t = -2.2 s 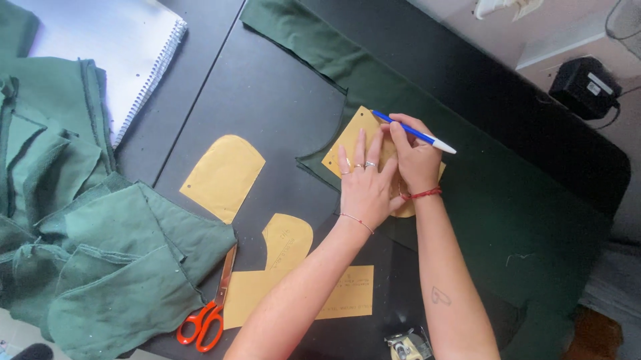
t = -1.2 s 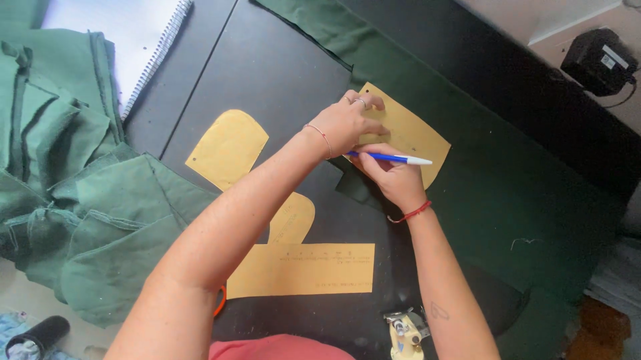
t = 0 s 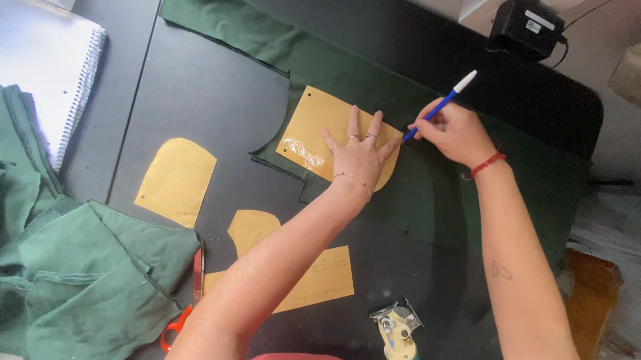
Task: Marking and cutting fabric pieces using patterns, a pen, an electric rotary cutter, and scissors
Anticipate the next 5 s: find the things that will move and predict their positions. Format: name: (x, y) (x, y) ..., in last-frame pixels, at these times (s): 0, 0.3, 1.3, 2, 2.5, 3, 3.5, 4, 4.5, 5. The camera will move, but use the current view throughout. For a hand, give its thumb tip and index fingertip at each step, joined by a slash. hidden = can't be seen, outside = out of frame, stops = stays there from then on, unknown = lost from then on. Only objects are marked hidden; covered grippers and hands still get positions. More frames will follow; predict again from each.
blue pen with white cap: (441, 105) (458, 188) (464, 319) stops
green electric rotary cutter: (399, 334) (399, 334) (376, 339) (366, 270) (394, 232) (423, 182) (471, 162) (461, 133) (413, 102) (391, 89)
long dark green fabric: (421, 155) (421, 155) (421, 155) (421, 155) (421, 155) (421, 155) (421, 155) (421, 155) (372, 117) (348, 98)
left hand: (363, 178)/(393, 142) (369, 203)/(386, 156) (321, 230)/(345, 218) (339, 221)/(354, 207) (340, 219)/(356, 203) (362, 187)/(352, 188) (314, 45)/(324, 26) (294, 41)/(314, 30) (274, 21)/(283, 17) (253, 0)/(264, 7)
right hand: (418, 124)/(417, 117) (436, 202)/(447, 210) (365, 331)/(370, 322) (348, 243)/(373, 255) (361, 200)/(392, 215) (384, 164)/(413, 170) (463, 181)/(461, 153) (460, 156)/(449, 126) (412, 125)/(405, 94) (388, 110)/(383, 81)

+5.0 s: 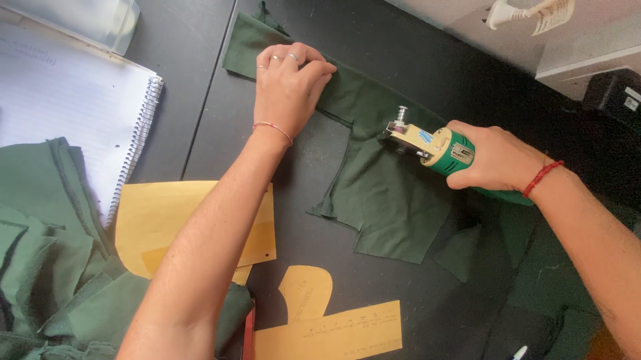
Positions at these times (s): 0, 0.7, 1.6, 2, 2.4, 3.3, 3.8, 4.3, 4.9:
green electric rotary cutter: (453, 155) (445, 151) (439, 151) (426, 147) (384, 129) outside outside outside outside
long dark green fabric: (421, 180) (439, 204) stops
dark green fabric pocket piece: hidden hidden hidden hidden (362, 203) outside outside outside outside
left hand: (317, 64)/(329, 73) (405, 245)/(406, 213) (402, 224)/(400, 228) (397, 228)/(396, 230) (407, 252)/(396, 244) outside outside outside outside
right hand: (453, 183)/(444, 145) (449, 182)/(441, 150) (437, 181)/(434, 146) (427, 177)/(425, 146) (377, 169)/(384, 124) outside outside outside outside

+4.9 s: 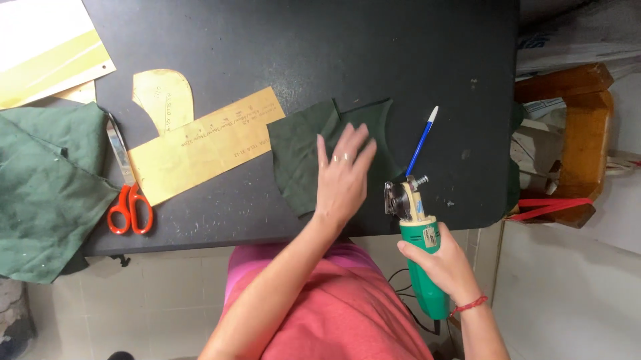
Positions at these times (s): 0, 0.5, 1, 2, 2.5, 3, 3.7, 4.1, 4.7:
green electric rotary cutter: (421, 242) (423, 219) (421, 204) (412, 164) (406, 144) (405, 132) (449, 265) (438, 238) (420, 215)
dark green fabric pocket piece: (325, 152) (325, 152) (325, 152) (325, 152) (325, 152) (325, 152) (334, 185) (328, 178) (328, 178)
left hand: (360, 162)/(375, 147) (370, 186)/(380, 179) (370, 187)/(378, 180) (370, 187)/(376, 181) (370, 182)/(375, 179) (365, 189)/(375, 183) (349, 212)/(355, 201) (367, 228)/(375, 219) (364, 230)/(373, 221)
right hand: (402, 242)/(416, 236) (397, 225)/(420, 209) (396, 211)/(419, 197) (385, 172)/(410, 158) (378, 152)/(402, 138) (381, 147)/(407, 128) (434, 278)/(442, 256) (423, 257)/(433, 224) (407, 237)/(417, 203)

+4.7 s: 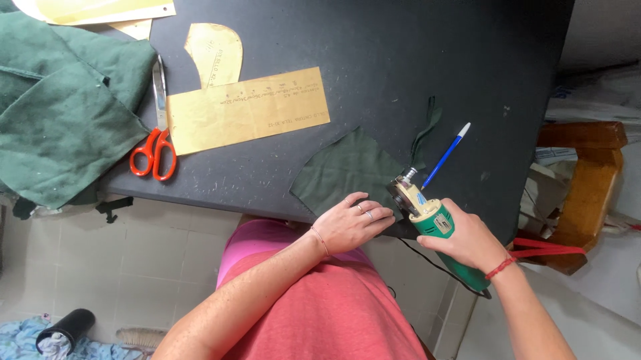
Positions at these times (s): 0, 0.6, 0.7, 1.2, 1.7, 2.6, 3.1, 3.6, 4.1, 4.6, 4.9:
green electric rotary cutter: (436, 224) (421, 200) (419, 198) (410, 183) (402, 166) (412, 156) (482, 232) (475, 212) (394, 227) stops
red-handled scissors: (157, 128) (157, 128) (157, 128) (157, 128) (157, 128) (157, 128) (157, 128) (157, 128) (157, 128) (168, 131) (173, 127)
dark green fabric pocket piece: (349, 176) (349, 176) (349, 176) (349, 176) (349, 176) (364, 197) (358, 201) (355, 195) (211, 222) (135, 227) (146, 216)
left hand: (381, 226)/(391, 219) (376, 226)/(389, 219) (377, 227)/(389, 219) (379, 225)/(384, 221) (378, 227)/(385, 217) (337, 179)/(338, 175) (327, 176)/(319, 148) (336, 176)/(325, 171) (136, 239)/(145, 226) outside outside/(3, 235)
right hand: (419, 242)/(433, 213) (407, 222)/(421, 192) (404, 219)/(418, 189) (396, 205)/(411, 174) (390, 192)/(403, 159) (414, 184)/(408, 147) (459, 239)/(492, 220) (446, 218)/(493, 202) (191, 180)/(186, 168) (139, 172)/(166, 148) (144, 175)/(170, 143)

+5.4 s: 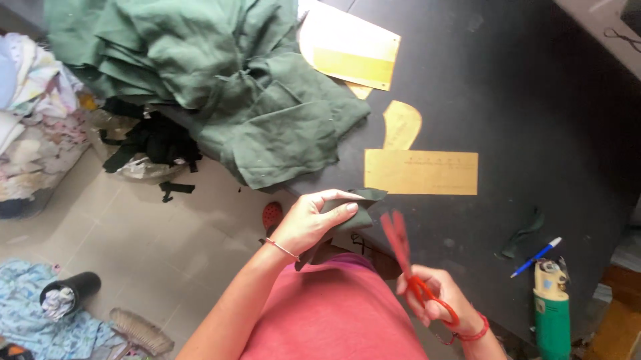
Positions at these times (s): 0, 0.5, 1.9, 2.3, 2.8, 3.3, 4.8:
red-handled scissors: (413, 272) (414, 264) (429, 242) (434, 236) (447, 229) (462, 235) (450, 246)
dark green fabric pocket piece: (346, 218) (365, 220) (396, 214) (381, 213) outside hidden hidden
left hand: (356, 208)/(363, 204) (380, 217)/(374, 214) (405, 216)/(404, 216) (390, 203)/(388, 200) outside (368, 222)/(371, 185) (259, 180)/(261, 182)
right hand: (423, 306)/(400, 292) (434, 296)/(400, 283) (426, 282)/(426, 251) (422, 270)/(433, 252) (431, 261)/(440, 243) (443, 261)/(456, 255) (301, 188)/(299, 183)

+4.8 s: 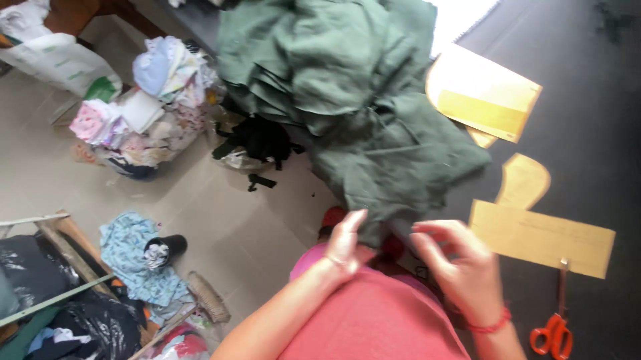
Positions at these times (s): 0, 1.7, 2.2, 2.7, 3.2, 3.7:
left hand: (365, 211)/(367, 213) (498, 331)/(527, 306) unknown
right hand: (421, 240)/(419, 234) outside outside outside unknown

